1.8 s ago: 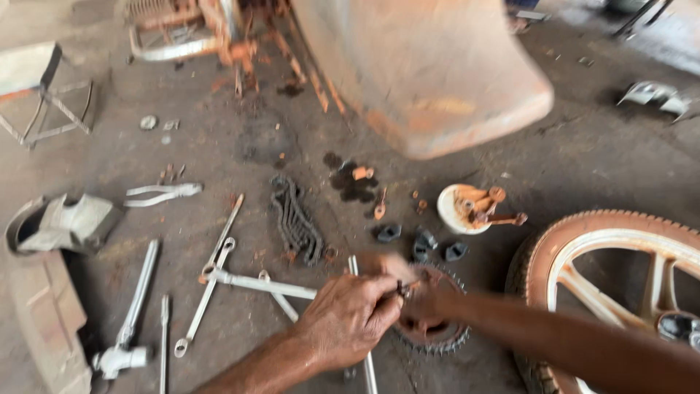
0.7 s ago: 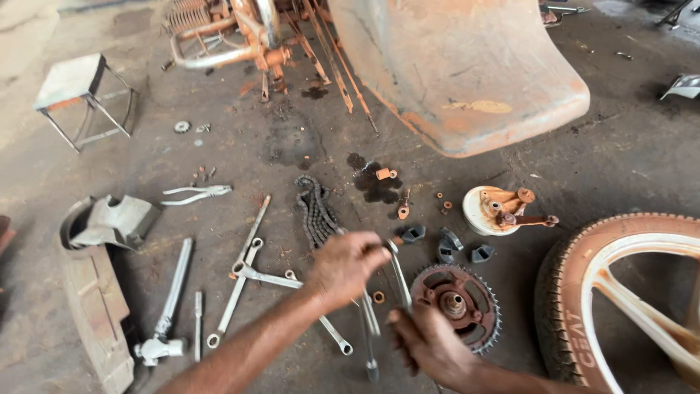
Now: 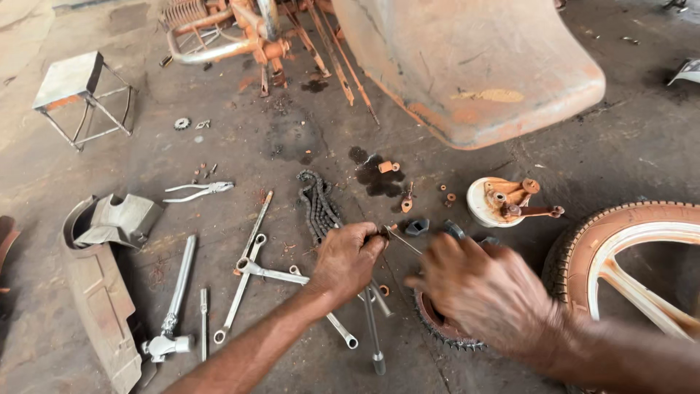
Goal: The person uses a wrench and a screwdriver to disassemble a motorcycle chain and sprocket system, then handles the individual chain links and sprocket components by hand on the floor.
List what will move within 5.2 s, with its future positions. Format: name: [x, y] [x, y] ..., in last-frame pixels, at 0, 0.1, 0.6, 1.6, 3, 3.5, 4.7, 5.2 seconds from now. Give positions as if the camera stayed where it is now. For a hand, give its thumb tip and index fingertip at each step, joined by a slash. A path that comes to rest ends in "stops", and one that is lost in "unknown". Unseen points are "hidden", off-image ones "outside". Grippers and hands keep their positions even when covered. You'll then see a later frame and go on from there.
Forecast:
small silver spanner: [417, 251] [418, 266] [425, 270] [440, 277] [436, 264] hidden hidden [440, 259]
T-handle socket wrench: [370, 303] [367, 307] [376, 309] [385, 312] [386, 308] [380, 313] [389, 321] [380, 311]
rusty chain adjuster: [384, 231] hidden hidden [408, 248] [404, 237] hidden hidden hidden
left hand: [379, 239]/[378, 244] [382, 243]/[377, 255] [403, 269]/[399, 273] [406, 256]/[398, 265] [406, 245]/[396, 253] [411, 266]/[407, 266] [427, 272]/[421, 274] [400, 256]/[397, 261]
right hand: [436, 288]/[459, 279] [427, 301]/[437, 286] [447, 244]/[439, 234] [462, 306]/[470, 282] [462, 304]/[464, 282] [461, 239]/[455, 226] [410, 278]/[411, 274] [485, 296]/[482, 277]

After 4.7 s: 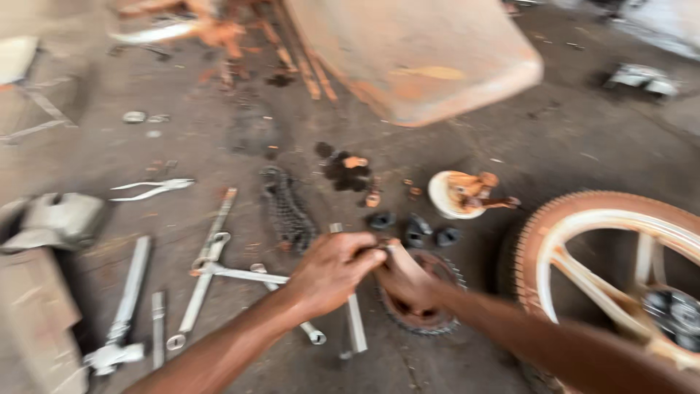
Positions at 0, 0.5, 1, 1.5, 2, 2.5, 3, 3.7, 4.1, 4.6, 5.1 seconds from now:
small silver spanner: hidden [399, 241] [391, 226] [416, 253] [409, 239] [403, 226] [403, 259] [393, 250] [387, 249] [388, 229] [401, 237]
T-handle socket wrench: [350, 304] [342, 295] [352, 329] [356, 304] [353, 317] [356, 317] [339, 298] [344, 312] [346, 304] [387, 329] [377, 325]
rusty chain adjuster: hidden hidden [391, 273] [391, 265] [391, 257] [370, 246] [351, 236] [362, 239] [363, 229] [426, 275] [417, 273]
left hand: [386, 253]/[381, 256] [361, 239]/[358, 245] [395, 283]/[388, 287] [383, 249]/[380, 253] [394, 270]/[386, 272] [394, 277]/[392, 275] [361, 241]/[350, 245] [355, 252]/[351, 235] [367, 235]/[352, 257] [429, 285]/[417, 287] [410, 281]/[399, 288]
right hand: [371, 262]/[373, 258] [441, 274]/[438, 256] [377, 201]/[366, 185] [455, 284]/[449, 268] [344, 232]/[346, 229] [390, 173]/[386, 170] [410, 274]/[425, 272] [389, 259]/[393, 272] [388, 262]/[392, 266] [339, 181]/[337, 173] [353, 165]/[354, 176]

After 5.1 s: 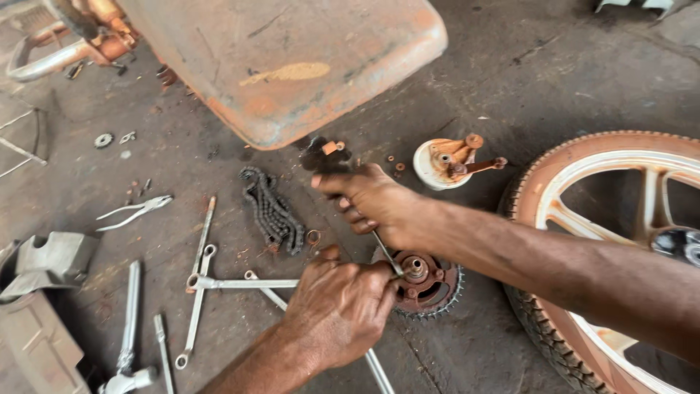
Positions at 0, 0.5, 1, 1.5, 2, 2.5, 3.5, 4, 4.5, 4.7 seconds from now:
small silver spanner: [378, 241] [369, 245] [396, 285] [387, 266] [382, 246] [395, 225] [368, 228] [353, 204] [326, 200] [328, 221]
T-handle socket wrench: [361, 340] [333, 303] [358, 325] [358, 367] [343, 325] [314, 306] [316, 295] [322, 294] [300, 273] [281, 277]
rusty chain adjuster: [398, 278] [349, 231] hidden hidden hidden [345, 246] [342, 234] hidden hidden hidden
left hand: [390, 288]/[382, 296] [347, 242]/[340, 251] [385, 287]/[373, 283] [390, 324]/[378, 315] [376, 280]/[357, 289] [344, 256]/[330, 266] [343, 250]/[325, 257] [350, 251]/[331, 260] [325, 226]/[309, 241] [296, 219]/[285, 226]
right hand: [313, 175]/[321, 184] [399, 267]/[395, 233] [356, 285]/[348, 269] [347, 222]/[341, 205] [361, 241]/[357, 228] [383, 251]/[388, 258] [374, 227]/[364, 215] [356, 200]/[357, 210] [321, 203]/[327, 193] [348, 247]/[335, 229]

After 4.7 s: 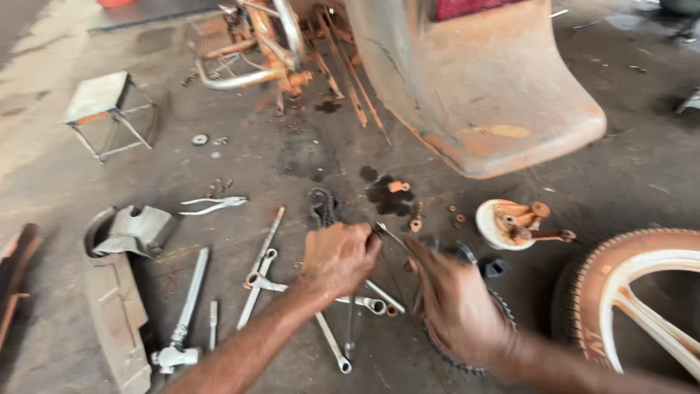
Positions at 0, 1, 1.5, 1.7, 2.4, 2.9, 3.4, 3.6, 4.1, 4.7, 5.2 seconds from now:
small silver spanner: [405, 247] [440, 268] [441, 258] [434, 259] [411, 251] [416, 267] [409, 294] [407, 302] [430, 248] [424, 251] [411, 247]
T-handle socket wrench: [354, 289] [366, 312] [375, 312] [372, 311] [360, 302] [363, 299] [370, 313] [358, 309] [363, 304] [364, 304] [360, 300]
rusty chain adjuster: hidden [398, 261] [406, 259] [402, 260] [384, 247] [394, 254] [404, 261] [381, 256] [394, 248] [392, 251] [384, 246]
left hand: [379, 239]/[365, 244] [397, 271]/[380, 278] [405, 272]/[386, 278] [404, 273]/[386, 278] [378, 259]/[365, 273] [389, 250]/[372, 260] [397, 270]/[380, 277] [383, 260]/[369, 273] [391, 260]/[374, 268] [393, 262]/[372, 274] [384, 260]/[366, 270]
right hand: [420, 276]/[409, 256] [440, 287]/[438, 291] [444, 267]/[434, 256] [443, 261]/[439, 262] [418, 265]/[425, 272] [409, 283]/[410, 266] [360, 301]/[363, 286] [390, 305]/[392, 305] [445, 254]/[425, 239] [429, 256]/[420, 245] [428, 257]/[429, 255]

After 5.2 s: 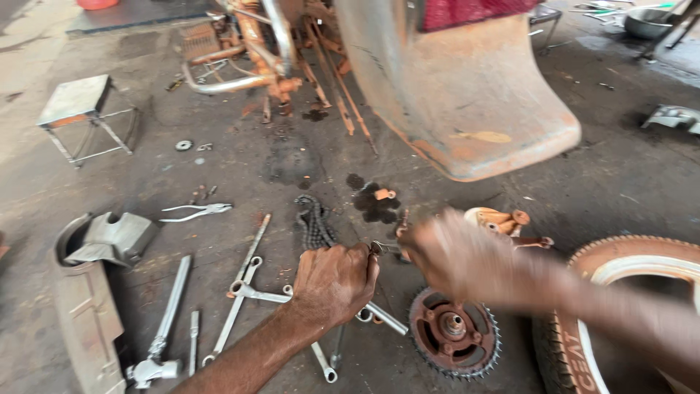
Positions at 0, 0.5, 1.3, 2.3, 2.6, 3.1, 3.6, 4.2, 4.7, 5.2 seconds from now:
small silver spanner: [399, 250] [411, 271] [402, 288] [412, 257] [425, 247] [427, 248] [414, 284] [414, 204] [413, 144] [406, 205]
T-handle socket wrench: [349, 303] [347, 315] [356, 311] [372, 327] [359, 320] [364, 322] [318, 274] [317, 248] [304, 231] [257, 268]
rusty chain adjuster: [373, 250] [384, 255] [418, 248] [437, 275] [439, 278] [430, 273] [399, 310] [390, 344] [382, 373] [382, 373]
left hand: [373, 263]/[354, 274] [378, 264]/[364, 270] [385, 269]/[370, 277] [401, 293]/[387, 290] [392, 287]/[381, 290] [388, 292]/[382, 283] [324, 245]/[316, 204] [327, 231]/[318, 211] [312, 172]/[312, 180] [265, 223]/[269, 228]
right hand: [416, 260]/[417, 257] [408, 288]/[413, 290] [380, 286]/[372, 289] [406, 279]/[398, 278] [420, 267]/[412, 271] [417, 269]/[409, 273] [407, 304]/[405, 299] [411, 237]/[412, 235] [404, 149]/[401, 158] [410, 214]/[403, 205]

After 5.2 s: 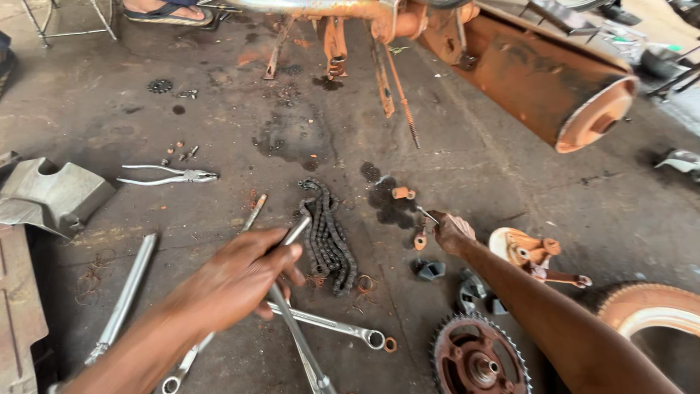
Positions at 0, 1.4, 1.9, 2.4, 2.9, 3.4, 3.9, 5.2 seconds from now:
small silver spanner: [431, 218] [566, 302] [536, 344] [531, 283] [570, 335] [580, 356] [517, 333] [523, 347]
T-handle socket wrench: [282, 306] outside outside [454, 378] [453, 377] [461, 387] [462, 378] [468, 384]
rusty chain adjuster: [421, 238] [543, 319] [528, 370] [496, 319] [500, 320] [507, 334] hidden [511, 324]
left hand: [304, 244]/[300, 244] [525, 373]/[496, 379] [533, 386]/[510, 315] [494, 333]/[466, 321] [476, 328]/[464, 323] [487, 345]/[469, 338] [490, 329]/[464, 321] [500, 329]/[477, 323]
right hand: [435, 229]/[427, 217] [558, 338]/[554, 315] [542, 385]/[527, 349] [540, 319]/[522, 312] [598, 355]/[563, 329] [607, 375]/[560, 334] [547, 375]/[520, 318] outside/[534, 373]

